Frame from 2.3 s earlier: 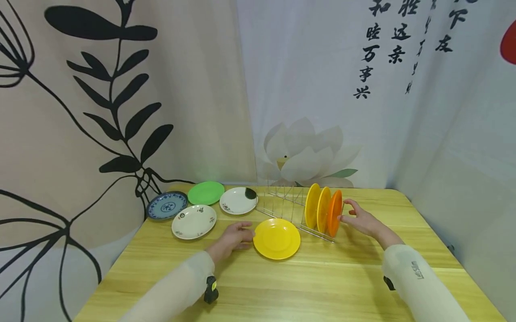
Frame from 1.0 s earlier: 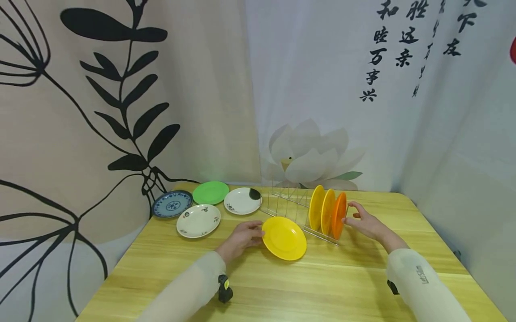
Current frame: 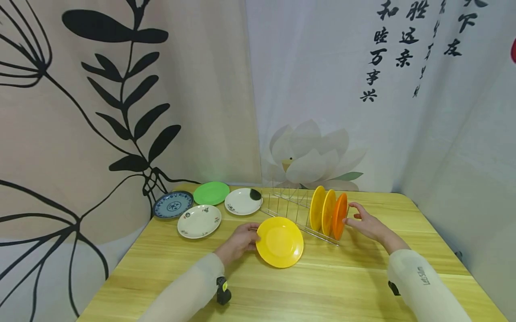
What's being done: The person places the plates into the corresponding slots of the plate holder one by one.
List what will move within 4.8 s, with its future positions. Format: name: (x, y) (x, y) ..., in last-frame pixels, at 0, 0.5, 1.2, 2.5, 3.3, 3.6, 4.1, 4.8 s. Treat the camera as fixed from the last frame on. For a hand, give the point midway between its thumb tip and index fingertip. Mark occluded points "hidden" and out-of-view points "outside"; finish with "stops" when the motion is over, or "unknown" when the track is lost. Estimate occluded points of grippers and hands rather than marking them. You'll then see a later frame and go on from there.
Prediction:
yellow plate: (280, 242) (275, 240) (271, 232) (277, 193) (297, 186) (300, 189) (305, 203) (305, 203)
left hand: (257, 233) (253, 227) (252, 219) (257, 185) (281, 178) (286, 180) (286, 184) (270, 188)

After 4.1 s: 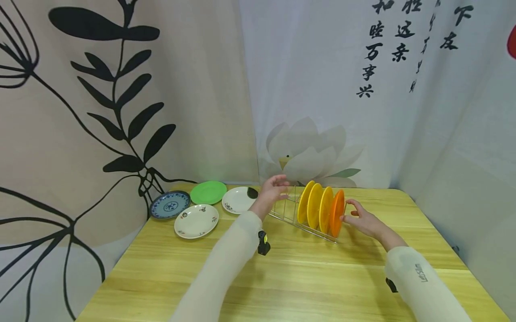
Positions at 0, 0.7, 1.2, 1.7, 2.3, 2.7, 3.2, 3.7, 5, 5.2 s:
left hand: (283, 182) (267, 186) (238, 190) (202, 194) (175, 201) (164, 207) (162, 217) (168, 223) (183, 222) (184, 222)

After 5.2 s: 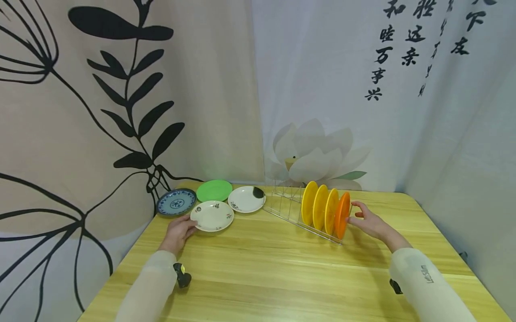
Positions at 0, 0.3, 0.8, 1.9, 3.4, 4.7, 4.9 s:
white floral plate: (212, 216) (213, 216) (216, 223) (213, 206) (243, 185) (280, 181) (283, 181)
left hand: (190, 220) (191, 220) (192, 220) (188, 200) (220, 180) (261, 173) (264, 173)

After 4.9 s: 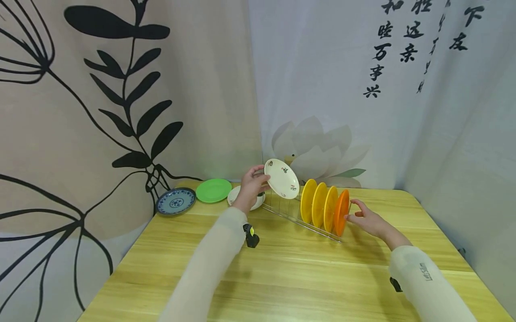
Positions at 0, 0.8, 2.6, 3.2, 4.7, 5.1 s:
white floral plate: (281, 179) (293, 183) (297, 196) stops
left hand: (263, 171) (278, 173) (221, 185) (217, 198) (226, 202) (228, 202)

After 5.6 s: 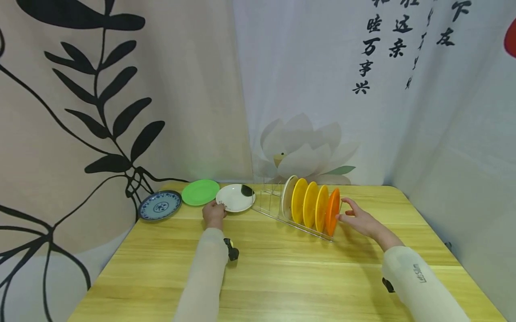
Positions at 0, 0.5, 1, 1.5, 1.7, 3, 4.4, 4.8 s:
white plate with dark patch: (235, 198) (232, 200) (231, 209) (230, 214) (229, 214) (220, 205) (234, 180) (247, 175)
left hand: (216, 204) (212, 201) (208, 208) (207, 209) (206, 209) (196, 200) (212, 178) (225, 171)

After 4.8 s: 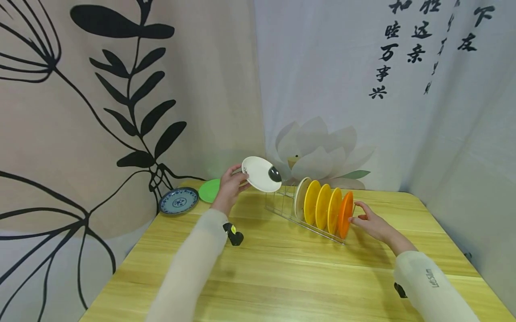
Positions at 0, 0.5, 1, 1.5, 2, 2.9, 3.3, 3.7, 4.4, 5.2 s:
white plate with dark patch: (262, 174) (276, 175) (283, 179) (289, 182) (291, 194) stops
left hand: (241, 170) (257, 170) (267, 172) (273, 173) (270, 174) (207, 185) (180, 197) (166, 206) (167, 210) (170, 211)

